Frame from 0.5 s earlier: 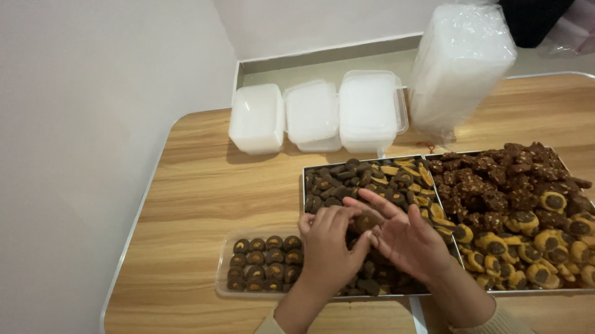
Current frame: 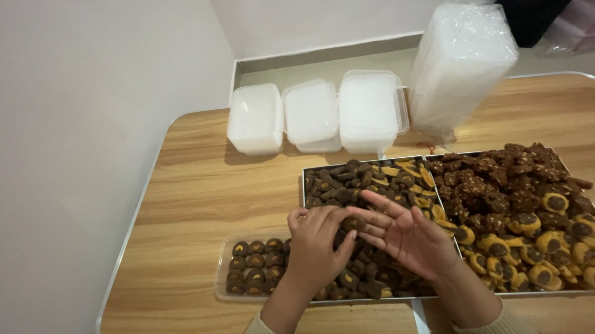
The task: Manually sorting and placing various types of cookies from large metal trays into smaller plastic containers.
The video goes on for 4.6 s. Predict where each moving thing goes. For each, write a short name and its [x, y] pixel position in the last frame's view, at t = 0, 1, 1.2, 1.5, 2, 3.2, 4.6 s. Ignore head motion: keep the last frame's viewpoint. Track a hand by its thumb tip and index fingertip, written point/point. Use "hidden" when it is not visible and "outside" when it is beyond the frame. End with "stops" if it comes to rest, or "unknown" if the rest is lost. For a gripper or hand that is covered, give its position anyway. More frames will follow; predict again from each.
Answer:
round chocolate cookie with nut topping: [353, 224] [323, 214] [320, 214] [278, 213] [248, 244] [245, 253] [240, 251]
left hand: [353, 231]/[350, 215] [326, 222]/[321, 210] [322, 221]/[317, 208] [280, 224]/[273, 209] [252, 250]/[251, 236] [262, 256]/[259, 243] [339, 221]/[345, 198]
right hand: [412, 206]/[363, 194] [423, 198]/[436, 226] [409, 201]/[422, 218] [411, 200]/[417, 210] [416, 198]/[418, 207] [414, 202]/[416, 212] [406, 204]/[405, 211]

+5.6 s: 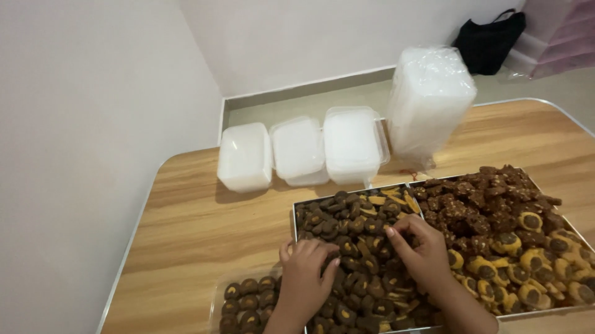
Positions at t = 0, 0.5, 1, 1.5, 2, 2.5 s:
left hand: [338, 257]/[338, 253] [327, 255]/[331, 242] [330, 258]/[337, 252] [332, 258]/[334, 251] [328, 264]/[324, 250] [330, 265]/[327, 254]
right hand: [389, 229]/[392, 239] [388, 228]/[392, 239] [387, 228]/[390, 239] [385, 227]/[388, 237] [419, 215]/[419, 225] [566, 201]/[560, 190]

